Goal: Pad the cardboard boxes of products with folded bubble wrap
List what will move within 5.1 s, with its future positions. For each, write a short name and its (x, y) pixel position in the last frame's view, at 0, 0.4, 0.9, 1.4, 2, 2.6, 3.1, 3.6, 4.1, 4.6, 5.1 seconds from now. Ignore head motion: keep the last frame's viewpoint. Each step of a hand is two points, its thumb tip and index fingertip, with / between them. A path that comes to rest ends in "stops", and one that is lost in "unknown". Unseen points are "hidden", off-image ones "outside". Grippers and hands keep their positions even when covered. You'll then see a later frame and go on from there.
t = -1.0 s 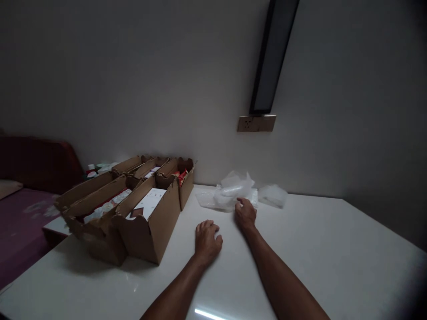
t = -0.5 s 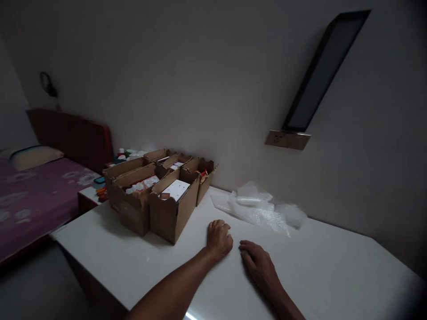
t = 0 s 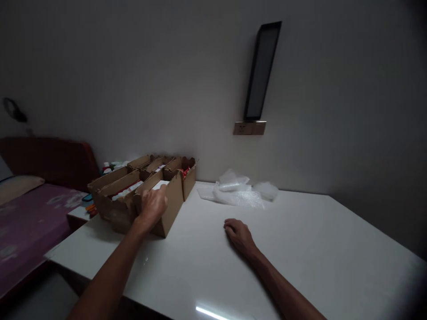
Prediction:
cardboard box with white product carton: (162, 203) (196, 229) (199, 242) (209, 227) (225, 210) (230, 208) (230, 205) (230, 204) (217, 200) stops
clear bubble wrap strip: (265, 191) (265, 191) (265, 191) (265, 191) (265, 191) (282, 214) (292, 296) (290, 294) (290, 294) (273, 289) (275, 301)
left hand: (164, 195)/(168, 188) (170, 227)/(182, 215) (181, 258)/(173, 236) (196, 246)/(188, 228) (208, 223)/(200, 211) (207, 223)/(204, 211) (202, 225)/(195, 210) (207, 224)/(203, 209) (194, 221)/(189, 207) (215, 273)/(218, 244) outside/(254, 282)
right hand: (228, 227)/(223, 226) (250, 231)/(246, 229) (265, 296)/(258, 265) (248, 268)/(244, 238) (276, 207)/(273, 201) (296, 208)/(296, 210) (308, 272)/(301, 261) (261, 227)/(258, 214) (279, 236)/(271, 227) outside outside

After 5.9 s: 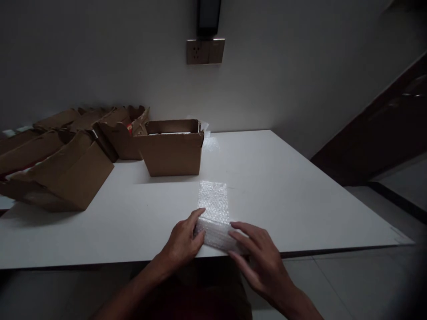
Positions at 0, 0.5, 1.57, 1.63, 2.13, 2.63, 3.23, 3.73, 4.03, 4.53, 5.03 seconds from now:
cardboard box with white product carton: (171, 148) (171, 148) (171, 148) (171, 148) (176, 148) (183, 178) (172, 193) (176, 190) (180, 187) (180, 185) (185, 189)
clear bubble wrap strip: (214, 218) (210, 220) (202, 233) (202, 232) (228, 221) (244, 217) (221, 158) (219, 171) (219, 169) (208, 170) (211, 169)
left hand: (201, 230)/(204, 209) (196, 235)/(203, 216) (195, 235)/(186, 209) (194, 231)/(186, 207) (161, 144)/(162, 125) (161, 179)/(171, 180) (133, 200)/(113, 181) (147, 210)/(115, 193) (149, 208)/(124, 187) (149, 208)/(127, 188) (149, 221)/(136, 201)
right hand: (233, 244)/(227, 229) (228, 237)/(221, 225) (211, 234)/(210, 210) (212, 230)/(210, 217) (235, 217)/(232, 212) (253, 207)/(247, 207) (217, 144)/(223, 151) (211, 166)/(213, 166) (212, 163)/(209, 165) (207, 158)/(207, 165) (245, 184)/(243, 172)

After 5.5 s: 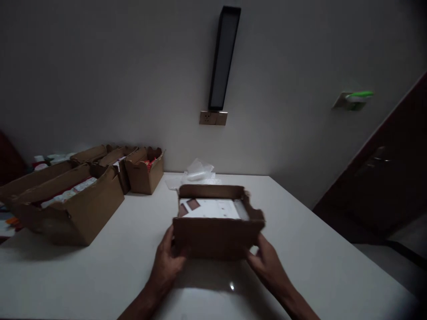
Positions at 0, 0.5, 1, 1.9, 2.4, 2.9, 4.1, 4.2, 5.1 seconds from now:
cardboard box with white product carton: (217, 224) (211, 242) (244, 228) (280, 177) (275, 175) stops
cardboard box with red snack packets: (145, 171) (145, 171) (145, 171) (145, 171) (145, 171) (145, 171) (150, 217) (153, 219) (190, 206)
clear bubble wrap strip: (242, 211) (246, 233) (278, 220) hidden hidden hidden hidden hidden hidden
left hand: (186, 245)/(180, 223) (175, 256)/(171, 239) (210, 233)/(204, 218) (225, 247)/(233, 241) (227, 246)/(234, 240) (216, 227)/(221, 221) (111, 248)/(98, 228) (116, 260)/(95, 239) (171, 223)/(166, 211)
right hand: (238, 244)/(238, 234) (243, 281)/(251, 229) (265, 249)/(282, 218) (276, 186)/(306, 183) (269, 198)/(283, 196) (215, 240)/(210, 230) (205, 220)/(203, 210) (192, 230)/(192, 210) (220, 219)/(216, 205)

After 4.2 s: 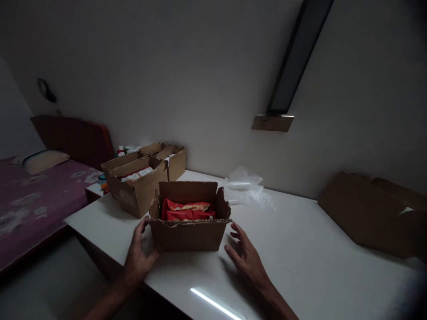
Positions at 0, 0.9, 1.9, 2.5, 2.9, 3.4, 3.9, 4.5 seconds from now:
cardboard box with red snack packets: (190, 218) (228, 217) (229, 214) stops
clear bubble wrap strip: (260, 199) hidden hidden (285, 291) (288, 319) (281, 306) (277, 305) (272, 301)
left hand: (158, 240)/(147, 217) (207, 228)/(203, 214) (205, 229)/(204, 213) (213, 297)/(218, 258) (256, 314)/(258, 283) outside/(266, 317) outside/(264, 305) (243, 303)/(234, 267)
right hand: (228, 244)/(231, 222) (266, 245)/(262, 227) (296, 273)/(303, 288) outside outside outside outside outside/(270, 318)

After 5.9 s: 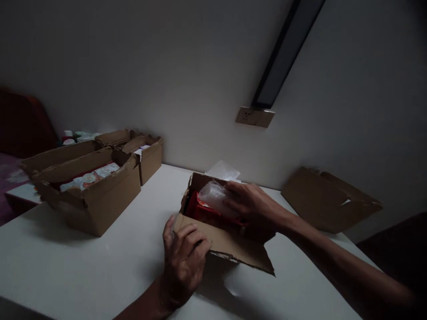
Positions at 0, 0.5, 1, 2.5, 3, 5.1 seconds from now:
cardboard box with red snack packets: (227, 222) (226, 222) (219, 221) (226, 228) (222, 228) (292, 309)
clear bubble wrap strip: (217, 196) (213, 217) (218, 215) (209, 217) hidden (300, 303)
left hand: (201, 245)/(213, 243) (201, 244)/(212, 241) (197, 234)/(180, 212) (197, 229)/(180, 205) (197, 228)/(178, 204) (259, 286)/(252, 261)
right hand: (228, 201)/(229, 202) (220, 220)/(219, 224) (234, 221)/(227, 214) (218, 223)/(224, 228) unknown

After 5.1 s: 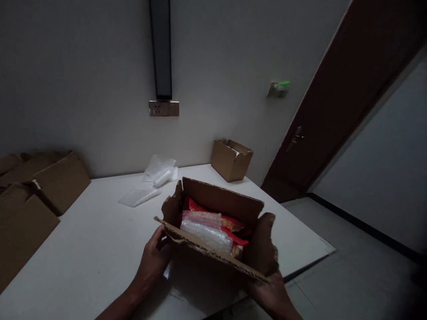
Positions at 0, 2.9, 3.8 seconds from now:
cardboard box with red snack packets: (217, 240) (250, 179) (250, 179)
cardboard box with white and blue snack bags: (20, 240) (165, 232) (90, 263)
left hand: (177, 239)/(175, 224) (58, 295)/(20, 254) (51, 292)/(30, 284)

